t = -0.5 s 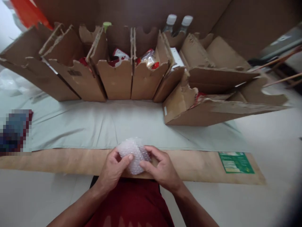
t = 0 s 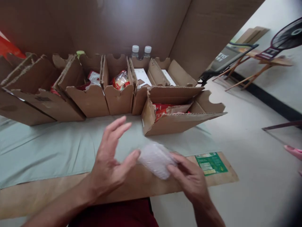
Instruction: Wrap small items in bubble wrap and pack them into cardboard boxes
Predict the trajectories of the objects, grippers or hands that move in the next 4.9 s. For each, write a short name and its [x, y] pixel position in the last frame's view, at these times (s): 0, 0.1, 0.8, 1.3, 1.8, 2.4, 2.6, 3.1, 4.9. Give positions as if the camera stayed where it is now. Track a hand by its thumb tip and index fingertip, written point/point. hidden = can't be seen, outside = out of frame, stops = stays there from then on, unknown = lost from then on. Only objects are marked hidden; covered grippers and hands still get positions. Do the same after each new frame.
bubble wrap strip: [156, 160] [189, 152] [164, 119] [161, 120] [161, 120] [93, 127] [96, 142] [64, 139] hidden
cardboard box with red snack packets: [176, 113] [176, 113] [184, 122] [181, 111] [177, 119] [119, 120] [124, 130] [87, 128] [216, 152]
left hand: [136, 146]/[133, 123] [159, 128]/[164, 111] [161, 130]/[172, 130] [157, 132]/[159, 109] unknown
right hand: [166, 165]/[163, 156] [203, 159]/[203, 149] [163, 112]/[167, 117] [202, 101]/[195, 95] [194, 131]/[196, 126] [148, 143]/[151, 135] [141, 151]/[142, 133] [124, 150]/[128, 133] [193, 171]/[194, 167]

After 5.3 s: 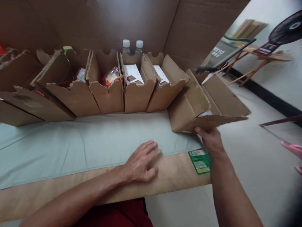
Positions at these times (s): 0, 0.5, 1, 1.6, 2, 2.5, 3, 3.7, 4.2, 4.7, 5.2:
cardboard box with red snack packets: [203, 107] [193, 83] [191, 83] [181, 77] stops
cardboard box with white carton: [165, 83] [165, 83] [165, 83] [159, 83] [184, 124] [192, 143] [135, 113] [158, 112] [157, 105] stops
left hand: [153, 170]/[162, 151] [155, 169]/[161, 159] [155, 168]/[161, 160] [154, 166]/[161, 159] [138, 140]/[133, 123] [150, 159]/[146, 130] [104, 138]/[103, 125] [117, 142]/[117, 127] [119, 142]/[116, 124] [52, 152]/[56, 138] outside
right hand: [193, 125]/[198, 123] [183, 101]/[181, 99] [179, 106]/[180, 102] [160, 96]/[156, 89] [205, 164]/[199, 154] [201, 179]/[206, 160] [147, 130]/[149, 125] [158, 133]/[165, 125] unknown

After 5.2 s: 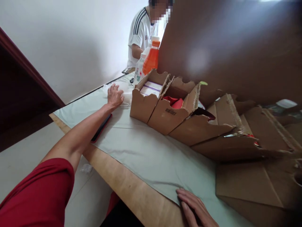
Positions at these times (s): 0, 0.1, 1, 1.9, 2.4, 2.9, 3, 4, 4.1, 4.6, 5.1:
bubble wrap strip: [122, 100] [120, 99] [167, 208] outside outside outside [209, 224] outside outside [214, 224] [196, 197]
left hand: [127, 95]/[124, 93] [124, 94]/[122, 93] [144, 200]/[149, 197] [182, 222]/[174, 220] [167, 179]/[168, 169] [178, 215]/[187, 209] [176, 215]/[186, 208] [187, 167]/[190, 162] [194, 167]/[204, 159] outside [178, 204]/[187, 184]

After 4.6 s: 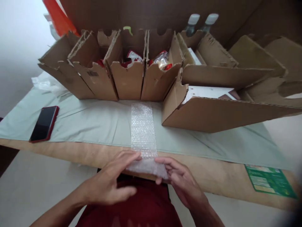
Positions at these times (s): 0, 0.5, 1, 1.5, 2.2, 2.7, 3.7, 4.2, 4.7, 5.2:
bubble wrap strip: [144, 139] [141, 131] [139, 133] [139, 137] [141, 141] [146, 142] [175, 152] [289, 90] [242, 95] [254, 100]
left hand: [127, 177]/[139, 152] [132, 142]/[132, 125] [130, 146]/[134, 139] [132, 149]/[136, 141] [134, 139]/[134, 129] [131, 153]/[130, 138] [159, 156]/[156, 141] [150, 143]/[150, 141] [151, 145]/[153, 143] [156, 145]/[156, 145]
right hand: [169, 174]/[154, 160] [153, 157]/[146, 150] [155, 149]/[150, 144] [149, 148]/[144, 142] [147, 149]/[146, 138] [153, 144]/[149, 140] [191, 162]/[186, 150] outside [244, 96]/[243, 98] [271, 96]/[253, 99]

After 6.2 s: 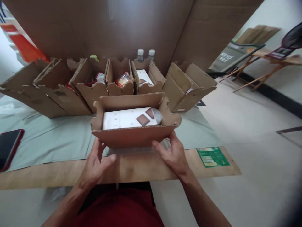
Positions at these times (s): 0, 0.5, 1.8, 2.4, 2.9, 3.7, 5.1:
cardboard box with white carton: [134, 123] [112, 120] [193, 125] [189, 116] [188, 111] [174, 88] [165, 78]
bubble wrap strip: [157, 116] [137, 113] [208, 139] [195, 136] [200, 128] hidden hidden
left hand: [118, 147]/[110, 127] [98, 148]/[83, 124] [166, 131]/[157, 116] [165, 133]/[161, 121] [173, 144]/[165, 124] [166, 144]/[167, 129] [129, 171]/[125, 148]
right hand: [155, 136]/[159, 126] [138, 141]/[146, 125] unknown

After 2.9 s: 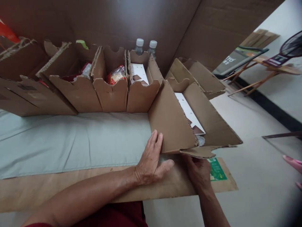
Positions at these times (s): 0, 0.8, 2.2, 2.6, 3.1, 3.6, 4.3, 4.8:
cardboard box with white carton: [189, 119] [174, 90] [166, 77] stops
cardboard box with white carton: [142, 82] [142, 82] [142, 82] [138, 131] [140, 122] [143, 122] [152, 124] [151, 109]
left hand: [169, 159]/[161, 132] [161, 155]/[163, 137] [114, 192]/[109, 166] [97, 151]/[102, 139] [115, 172]/[87, 134] [108, 153]/[91, 121] [106, 148]/[92, 124] [97, 138]/[95, 119]
right hand: [182, 151]/[183, 151] [160, 121]/[159, 116] [240, 184]/[229, 172] [133, 186]/[131, 169] [153, 139]/[156, 129] [142, 113]/[129, 109] unknown

